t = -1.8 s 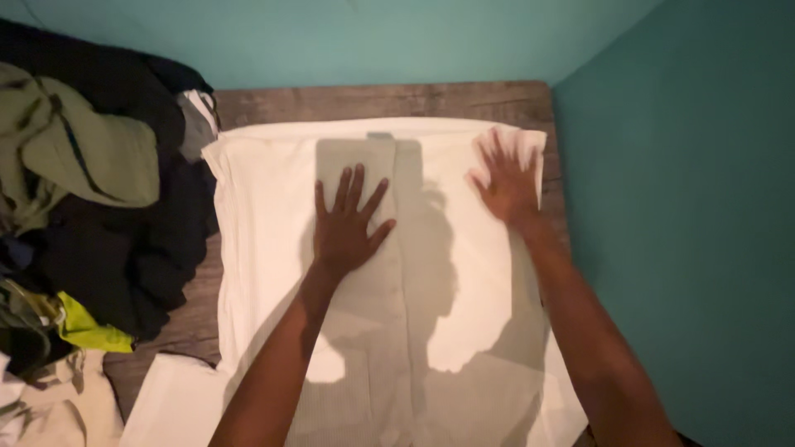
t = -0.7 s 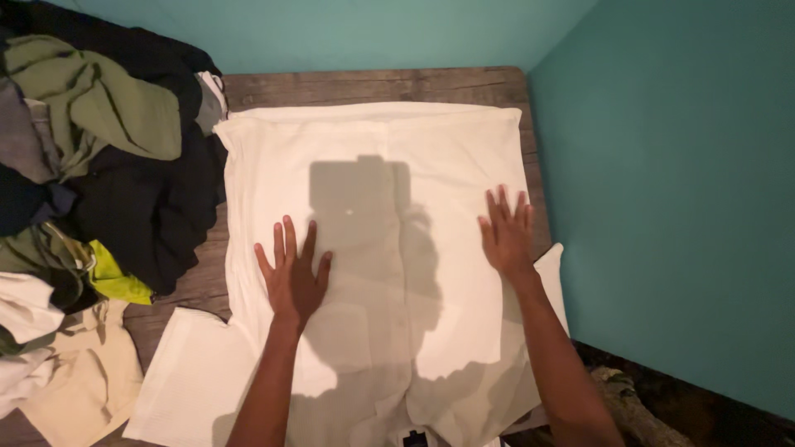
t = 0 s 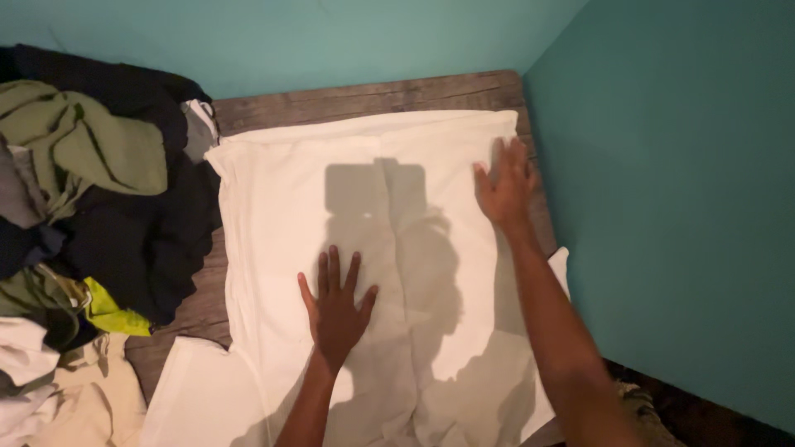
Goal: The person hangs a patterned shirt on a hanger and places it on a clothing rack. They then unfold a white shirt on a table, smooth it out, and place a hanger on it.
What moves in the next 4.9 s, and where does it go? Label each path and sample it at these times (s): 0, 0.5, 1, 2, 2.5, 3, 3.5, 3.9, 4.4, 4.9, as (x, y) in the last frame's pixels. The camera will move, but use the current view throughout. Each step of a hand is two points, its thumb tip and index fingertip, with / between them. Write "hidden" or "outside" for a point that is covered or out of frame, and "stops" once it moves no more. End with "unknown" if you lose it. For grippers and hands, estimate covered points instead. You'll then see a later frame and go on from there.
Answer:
left hand: (373, 286)/(353, 256) (443, 271)/(434, 238) (455, 266)/(443, 229) (463, 236)/(434, 197) (457, 233)/(422, 196) (470, 242)/(436, 195) (465, 243)/(441, 197) (482, 278)/(463, 225) (478, 269)/(464, 222) (473, 278)/(456, 222)
right hand: (480, 169)/(502, 142) (498, 185)/(501, 186) (500, 187)/(501, 173) (503, 125)/(498, 123) (499, 148)/(495, 130) (503, 163)/(523, 167) (526, 236)/(535, 243) (468, 214)/(470, 185) (488, 194)/(501, 166) (459, 321)/(476, 288)

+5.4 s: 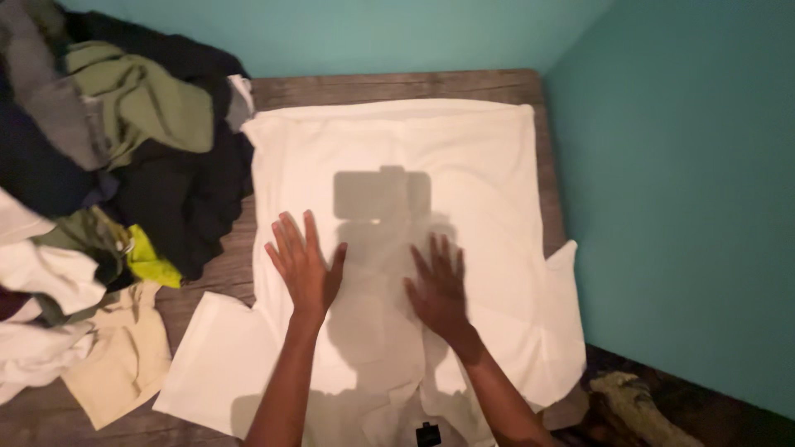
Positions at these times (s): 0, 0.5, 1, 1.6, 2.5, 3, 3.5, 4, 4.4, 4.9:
white short-sleeved shirt: (397, 273) (397, 273) (397, 273) (397, 273) (397, 273) (397, 273) (397, 273) (381, 260) stops
left hand: (343, 245)/(306, 215) (298, 212)/(258, 193) (304, 163)/(273, 134) (343, 273)/(326, 242) (452, 401)/(443, 376) (438, 362)/(435, 350) (421, 335)/(418, 333) (413, 337)/(405, 336) (405, 341)/(400, 340) (407, 353)/(402, 350)
right hand: (406, 281)/(414, 246) (346, 244)/(351, 205) (345, 243)/(347, 204) (403, 267)/(413, 232) (470, 407)/(474, 383) (452, 437)/(456, 399) (436, 432)/(441, 394) (422, 400)/(427, 385) (407, 364)/(410, 357) (408, 360)/(415, 353)

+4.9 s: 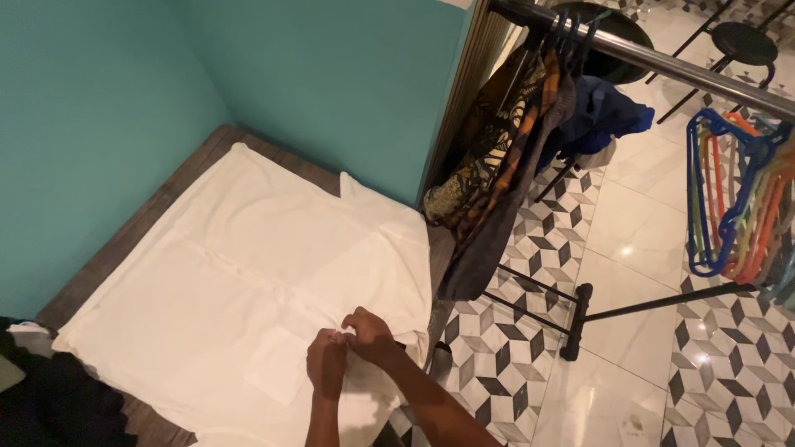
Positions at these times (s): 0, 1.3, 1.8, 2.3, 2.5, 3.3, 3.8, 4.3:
white short-sleeved shirt: (252, 296) (450, 207) stops
left hand: (339, 332)/(338, 336) (367, 354)/(337, 328) (425, 424)/(416, 405) outside outside (752, 399)/(750, 400) outside outside
right hand: (346, 336)/(346, 326) (382, 354)/(377, 334) (500, 436)/(498, 428) outside outside outside outside outside

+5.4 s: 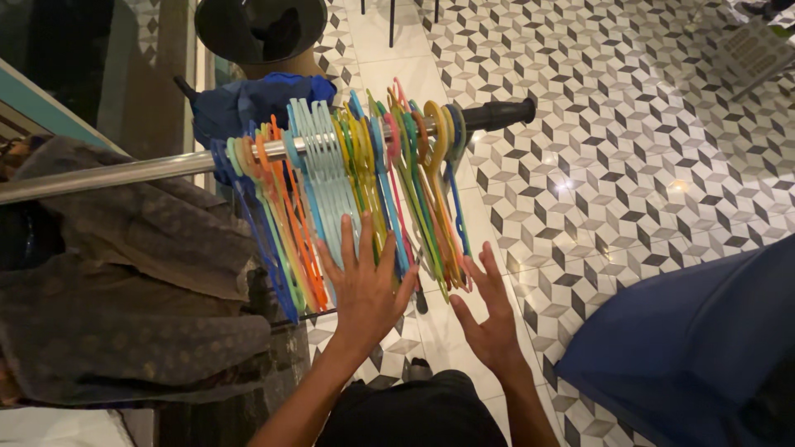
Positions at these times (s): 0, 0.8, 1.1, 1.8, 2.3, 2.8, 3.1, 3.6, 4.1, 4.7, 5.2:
bright blue plastic hanger: (389, 192) (389, 192) (389, 192) (406, 205) (412, 226) (425, 266) (441, 285) (499, 294) (451, 325) (326, 430) outside
left hand: (416, 268)/(391, 233) (417, 274)/(396, 245) (419, 271)/(397, 241) (430, 278)/(405, 242) (444, 330)/(416, 277) (458, 408)/(432, 340) (459, 444)/(442, 382) (418, 415)/(421, 397) outside/(350, 385) outside outside
right hand: (453, 300)/(466, 259) (466, 305)/(467, 277) (467, 310)/(467, 282) (481, 301)/(483, 286) (484, 303)/(484, 293) (442, 312)/(443, 257) (411, 354)/(435, 279) (460, 374)/(481, 323) outside/(425, 405) outside outside

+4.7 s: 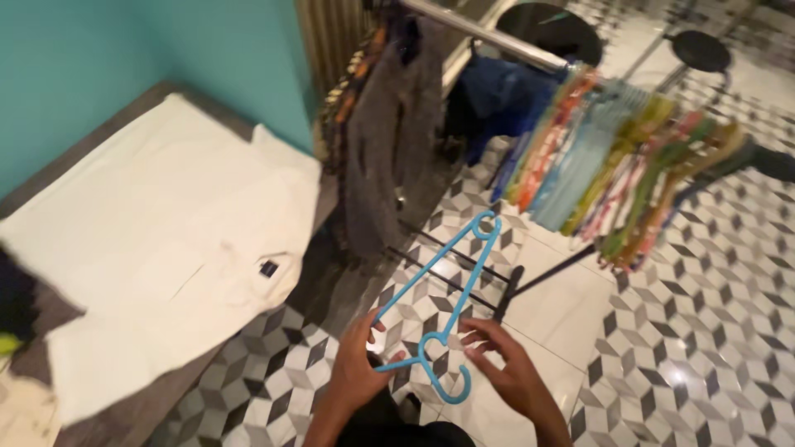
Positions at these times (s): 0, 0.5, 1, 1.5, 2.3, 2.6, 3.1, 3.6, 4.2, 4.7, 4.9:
white short-sleeved shirt: (168, 242) (168, 242) (168, 242) (168, 242) (168, 242) (168, 242) (163, 242) (163, 242) (157, 237) (150, 241) (142, 244)
bright blue plastic hanger: (429, 310) (336, 339) (282, 323) (286, 290) (296, 268) (300, 269) (311, 264) (306, 269) (274, 287) (246, 304) (245, 309)
left hand: (406, 358)/(380, 308) (324, 389)/(295, 337) (262, 372)/(240, 317) (233, 331)/(195, 313) (263, 320)/(248, 337) (259, 316)/(240, 337) (247, 326)/(238, 337) (246, 325)/(246, 337) (242, 315)/(233, 322) (240, 324)/(233, 332) (240, 332)/(229, 341)
right hand: (467, 352)/(463, 323) (396, 336)/(382, 300) (344, 334)/(293, 282) (305, 301)/(283, 262) (314, 272)/(306, 243) (321, 275)/(304, 250) (325, 268)/(311, 244) (332, 275)/(295, 243) (299, 297)/(259, 263) (286, 303)/(241, 277) (284, 290)/(245, 272)

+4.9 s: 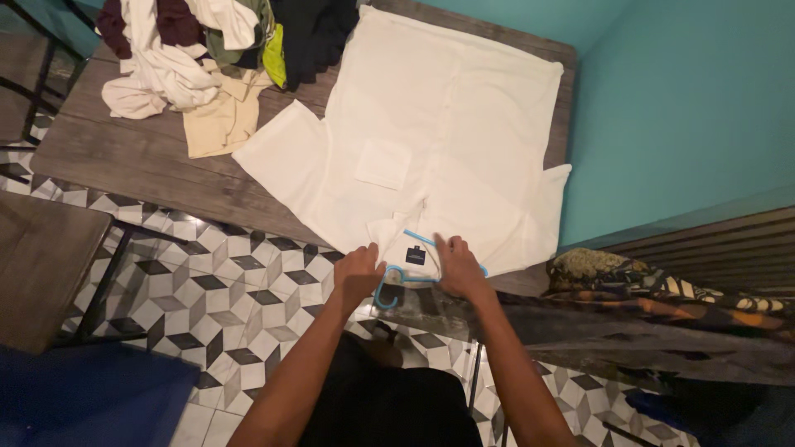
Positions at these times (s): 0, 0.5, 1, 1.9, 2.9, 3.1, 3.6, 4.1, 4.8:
white short-sleeved shirt: (429, 147) (424, 152) (430, 152) (440, 152) (445, 152) (442, 149) (443, 143) (440, 148) (428, 153)
bright blue plastic hanger: (404, 251) (398, 249) (396, 248) (406, 232) (400, 232) (401, 235) (402, 242) (410, 247) (408, 255)
left hand: (384, 262)/(373, 257) (381, 264)/(378, 256) (393, 266)/(389, 246) (420, 260)/(436, 244) (422, 251)/(422, 252) (423, 254)/(424, 253) (423, 266)/(427, 260) (405, 263)/(401, 265) (403, 298)/(398, 288)
right hand: (436, 278)/(437, 235) (427, 275)/(427, 229) (427, 273)/(432, 235) (460, 253)/(464, 246) (481, 237)/(483, 242) (466, 238)/(471, 239) (438, 255)/(444, 243) (439, 259)/(448, 249) (443, 258)/(447, 252)

